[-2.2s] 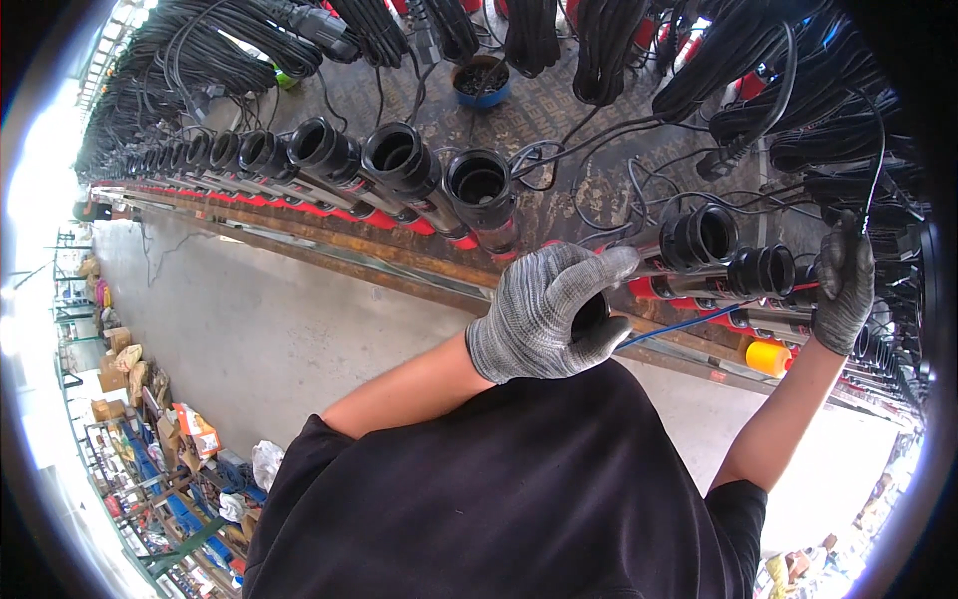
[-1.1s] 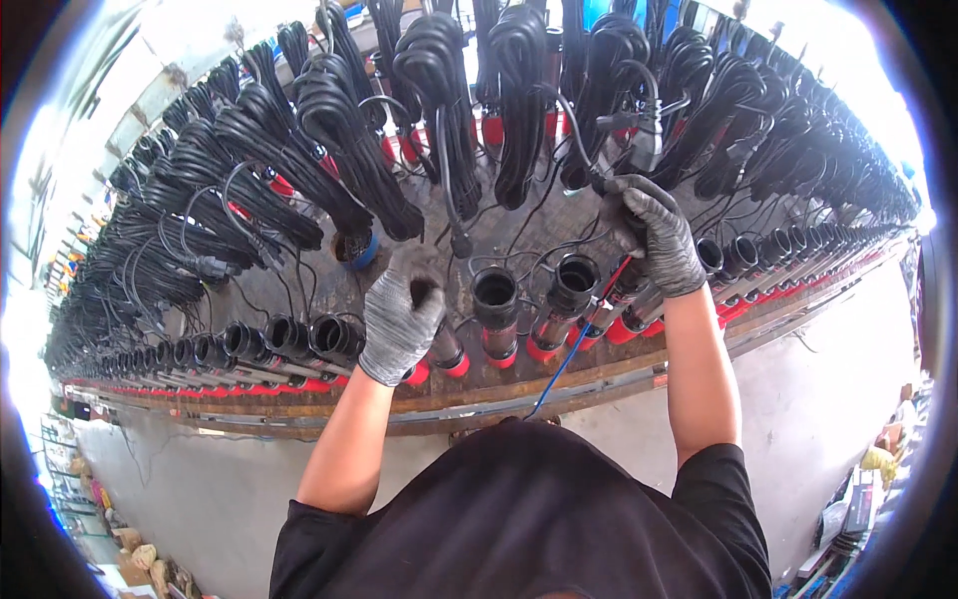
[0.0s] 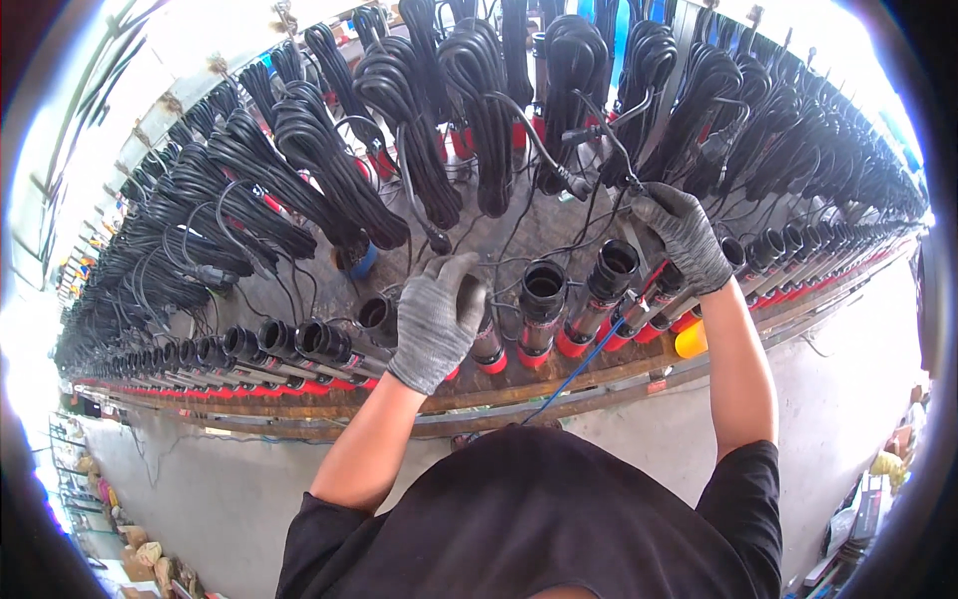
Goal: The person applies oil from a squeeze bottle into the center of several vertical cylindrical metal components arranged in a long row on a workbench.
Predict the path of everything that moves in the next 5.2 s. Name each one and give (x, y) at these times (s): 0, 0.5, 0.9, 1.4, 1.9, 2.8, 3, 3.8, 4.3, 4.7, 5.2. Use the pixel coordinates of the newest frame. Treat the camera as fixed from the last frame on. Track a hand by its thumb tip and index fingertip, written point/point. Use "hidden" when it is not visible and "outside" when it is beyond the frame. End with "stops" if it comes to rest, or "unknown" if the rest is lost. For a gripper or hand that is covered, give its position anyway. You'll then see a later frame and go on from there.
steel cylindrical pump with red base: (481, 317) (487, 325) (482, 325) (495, 334) (498, 383) (489, 372) (484, 369) (489, 359) (483, 367) stops
test socket with red and blue lead: (648, 234) (654, 231) (658, 228) (670, 229) (664, 222) (675, 214) (676, 217) (679, 220) (697, 220) (701, 222) (692, 225)
black power plug on cord: (636, 195) (643, 202) (648, 205) (658, 219) (649, 217) (644, 208) (641, 203) (636, 200) (658, 193) (663, 190) (648, 191)
left hand: (472, 286)/(470, 261) (481, 271)/(482, 257) (475, 267)/(476, 254) (490, 306)/(491, 288) (517, 410)/(516, 399) (497, 402)/(497, 390) (501, 399)/(502, 388) (506, 363)/(506, 346) (527, 381)/(489, 319) (525, 381)/(491, 322) (525, 385)/(494, 329)
right hand: (636, 202)/(629, 193) (642, 208)/(627, 190) (646, 207)/(634, 194) (656, 205)/(642, 198) (662, 200)/(643, 195) (677, 191)/(655, 182) (678, 188)/(655, 180) (681, 192)/(659, 186) (698, 191)/(684, 184) (707, 184)/(684, 180) (698, 187)/(678, 175)

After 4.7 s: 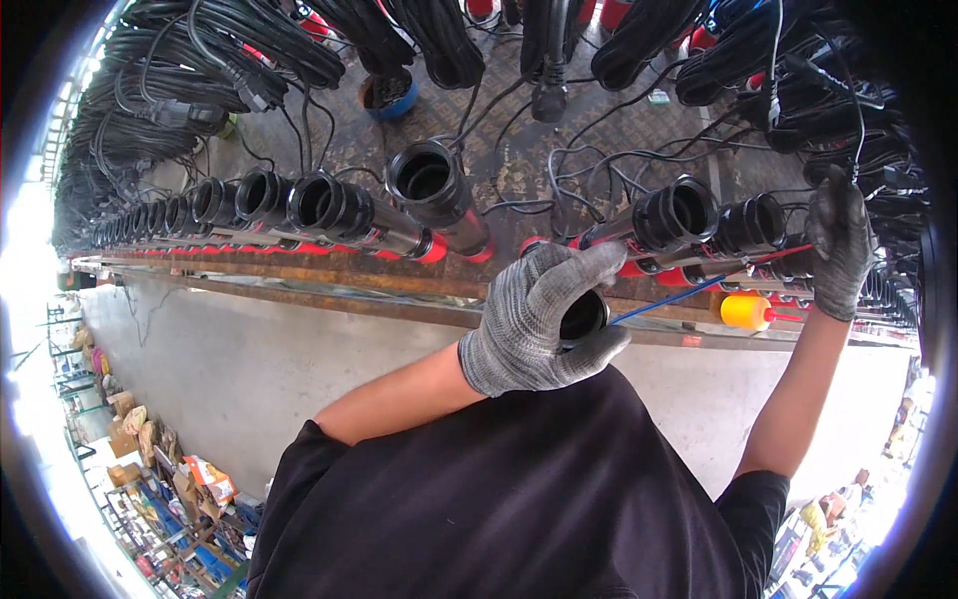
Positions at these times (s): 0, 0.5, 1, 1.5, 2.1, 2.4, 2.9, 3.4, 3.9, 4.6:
steel cylindrical pump with red base: (575, 302) (571, 305) (580, 267) (593, 205) (561, 225) (576, 243) (556, 206) stops
steel cylindrical pump with red base: (659, 222) (659, 222) (659, 222) (659, 222) (659, 222) (659, 222) (661, 248) (656, 236) (657, 278) (613, 289)
test socket with red and blue lead: (826, 219) (822, 218) (815, 225) (819, 213) (844, 184) (826, 235) (829, 167) (831, 228) (815, 224) (821, 230)
black power plug on cord: (850, 186) (846, 182) (798, 194) (813, 186) stops
left hand: (619, 330)/(616, 243) (614, 333)/(613, 253) (616, 274)/(615, 204) (606, 189)/(632, 151) (582, 170)/(601, 147) (605, 176)/(618, 149) (703, 228)/(725, 198) (693, 210)/(706, 193) (708, 283)/(727, 263) (661, 382)/(691, 369)
right hand: (851, 190)/(825, 165) (848, 189)/(825, 158) (858, 200)/(812, 181) (831, 172)/(805, 168) (855, 134)/(836, 128) (830, 205)/(823, 184) (833, 97)/(809, 100) (844, 178)/(833, 170) (836, 182)/(824, 189) (851, 196)/(829, 172)

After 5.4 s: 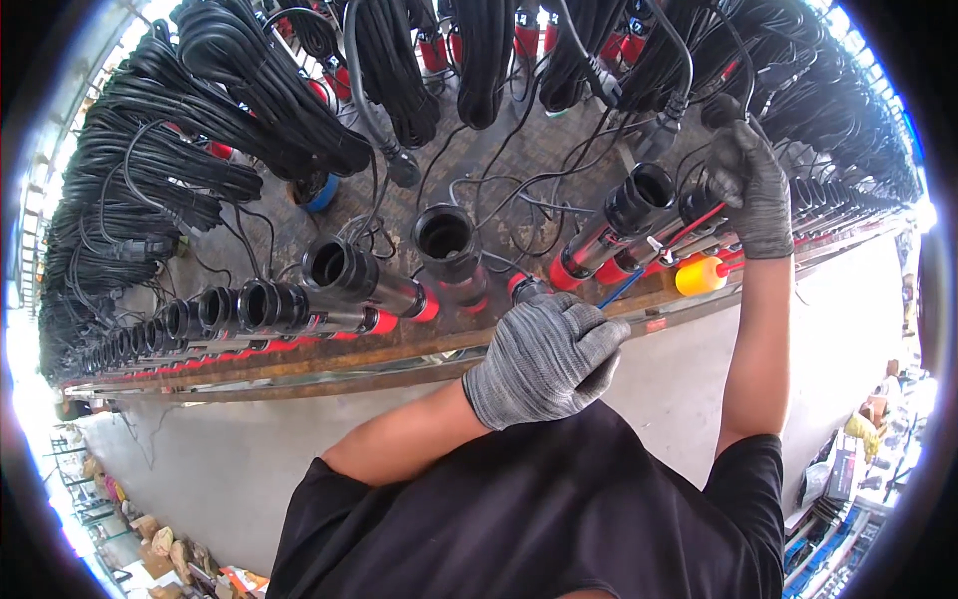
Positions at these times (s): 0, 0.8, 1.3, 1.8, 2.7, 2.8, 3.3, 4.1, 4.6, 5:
steel cylindrical pump with red base: (533, 299) (552, 297) (559, 296) (550, 302) (560, 333) (555, 327) (564, 323) (562, 317) (558, 254) (546, 258)
test socket with red and blue lead: (729, 171) (723, 165) (714, 163) (717, 171) (725, 172) (724, 170) (732, 169) (732, 182) (752, 191) (797, 126)
black power plug on cord: (735, 123) (734, 136) (731, 141) (734, 134) (733, 132) (734, 131) (740, 128) (735, 137) (675, 95) (675, 95)
left hand: (604, 350)/(624, 327) (599, 344)/(598, 332) (584, 328)/(595, 317) (583, 327)/(586, 317) (601, 334)/(602, 299) (608, 335)/(594, 279) (617, 330)/(591, 267) (611, 324)/(588, 261) (588, 236)/(581, 188) (558, 207)/(569, 174)
right hand: (742, 132)/(716, 110) (733, 132)/(715, 114) (731, 131)/(703, 120) (730, 128)/(697, 124) (730, 127)/(711, 122) (732, 126)/(713, 119) (745, 120)/(710, 117) (760, 135)/(712, 128) (770, 156)/(734, 145) (795, 84)/(772, 76)

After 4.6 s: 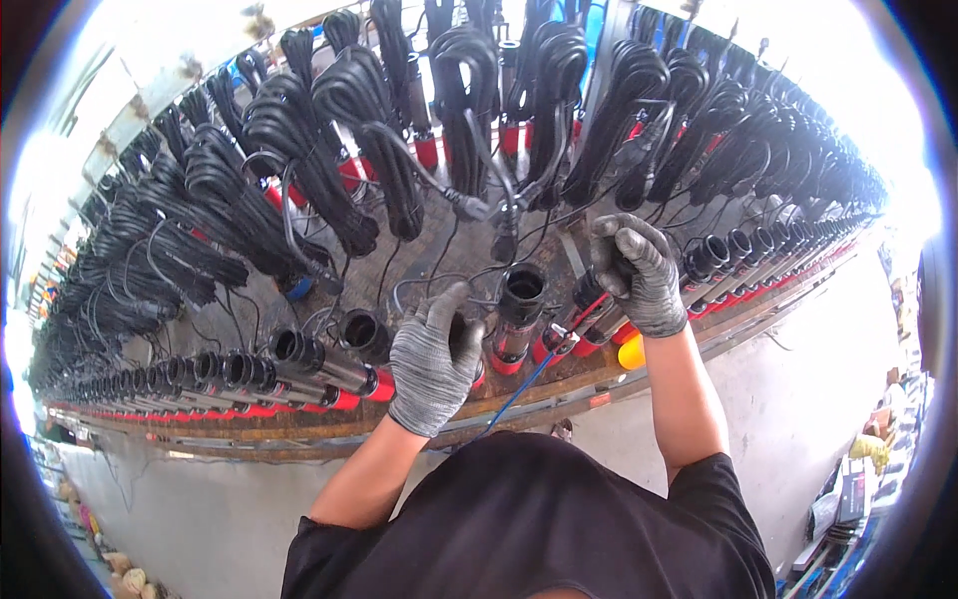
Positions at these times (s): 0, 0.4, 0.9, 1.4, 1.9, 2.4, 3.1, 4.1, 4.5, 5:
steel cylindrical pump with red base: (464, 341) (466, 346) (482, 348) (451, 330) stops
steel cylindrical pump with red base: (516, 314) (516, 314) (516, 314) (531, 323) (530, 323) (534, 324) (541, 347) (535, 358) stops
test socket with red and blue lead: (617, 267) (665, 190) (679, 237) (666, 239) (665, 239) (667, 248) (661, 243) (666, 246) stops
black power plug on cord: hidden hidden (685, 199) (677, 203) (668, 208) (675, 219) (667, 210) stops
left hand: (474, 326)/(462, 289) (456, 304)/(462, 277) (461, 300)/(463, 277) (526, 263)/(524, 250) (530, 261)/(529, 252) (532, 258)/(530, 250) (554, 351)/(554, 344) (539, 371)/(538, 363) (541, 374)/(542, 366) (540, 381)/(543, 371)
right hand: (628, 230)/(601, 227) (649, 151)/(641, 148) (675, 188)/(658, 194) (663, 202)/(656, 206) (665, 212)/(645, 196) (663, 229)/(649, 213) (670, 212)/(648, 192) (677, 212)/(650, 206) stops

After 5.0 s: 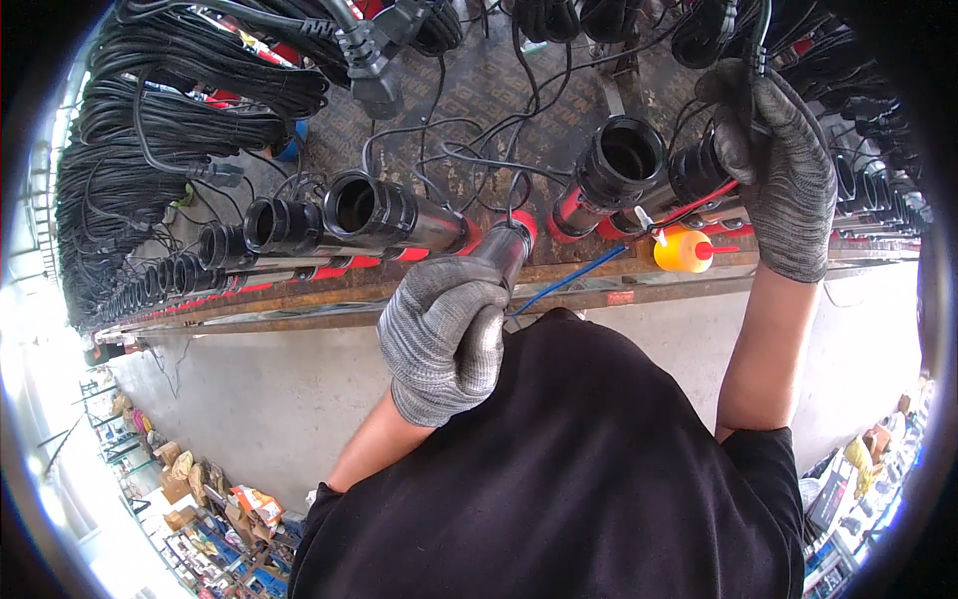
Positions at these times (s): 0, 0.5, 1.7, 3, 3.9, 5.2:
steel cylindrical pump with red base: (501, 255) (499, 252) (523, 284) (502, 182) (501, 198) (486, 184)
steel cylindrical pump with red base: (608, 175) (608, 175) (608, 175) (608, 175) (608, 175) (619, 202)
test socket with red and blue lead: (748, 138) (751, 135) (758, 135) hidden (807, 98) (806, 121)
black power plug on cord: (756, 81) (754, 83) (763, 77) (696, 53) stops
black power plug on cord: hidden hidden hidden hidden (813, 58) (810, 80)
left hand: (496, 302)/(497, 291) (522, 303)/(521, 291) (567, 295)/(524, 216) (509, 122)/(471, 78) (494, 127)/(475, 90) (627, 118)/(631, 93)

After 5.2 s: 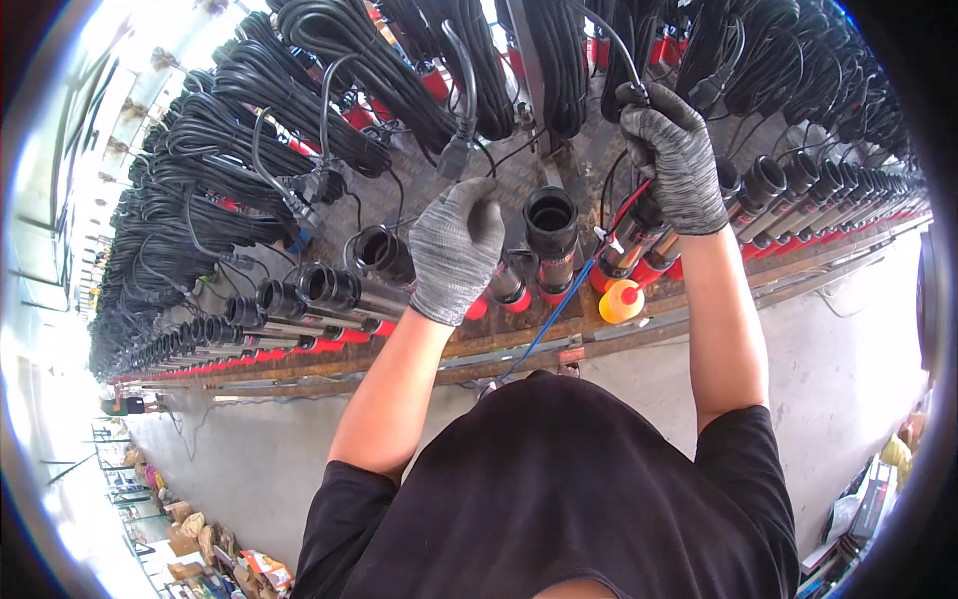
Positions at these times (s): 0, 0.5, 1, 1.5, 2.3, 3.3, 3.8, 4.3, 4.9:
steel cylindrical pump with red base: (497, 267) (496, 280) (504, 311) (506, 306) (500, 312) (502, 344) (505, 342) (500, 338) (493, 276)
black power plug on cord: (641, 102) (643, 98) (642, 92) (646, 93) (643, 97) (658, 90) (655, 87) (650, 90) (607, 123)
left hand: (488, 203)/(488, 183) (492, 253)/(495, 230) (505, 349)/(508, 335) (502, 339)/(504, 329) (509, 347)/(508, 335) (537, 353)/(496, 295) (535, 347)/(499, 292) (529, 336)/(494, 283) (505, 268)/(483, 218)
right hand: (630, 111)/(619, 93) (640, 112)/(626, 94) (636, 113)/(626, 93) (645, 115)/(628, 96) (650, 101)/(629, 98) (665, 88)/(643, 89) (658, 89)/(639, 91) (650, 93)/(633, 91) (643, 110)/(617, 124)

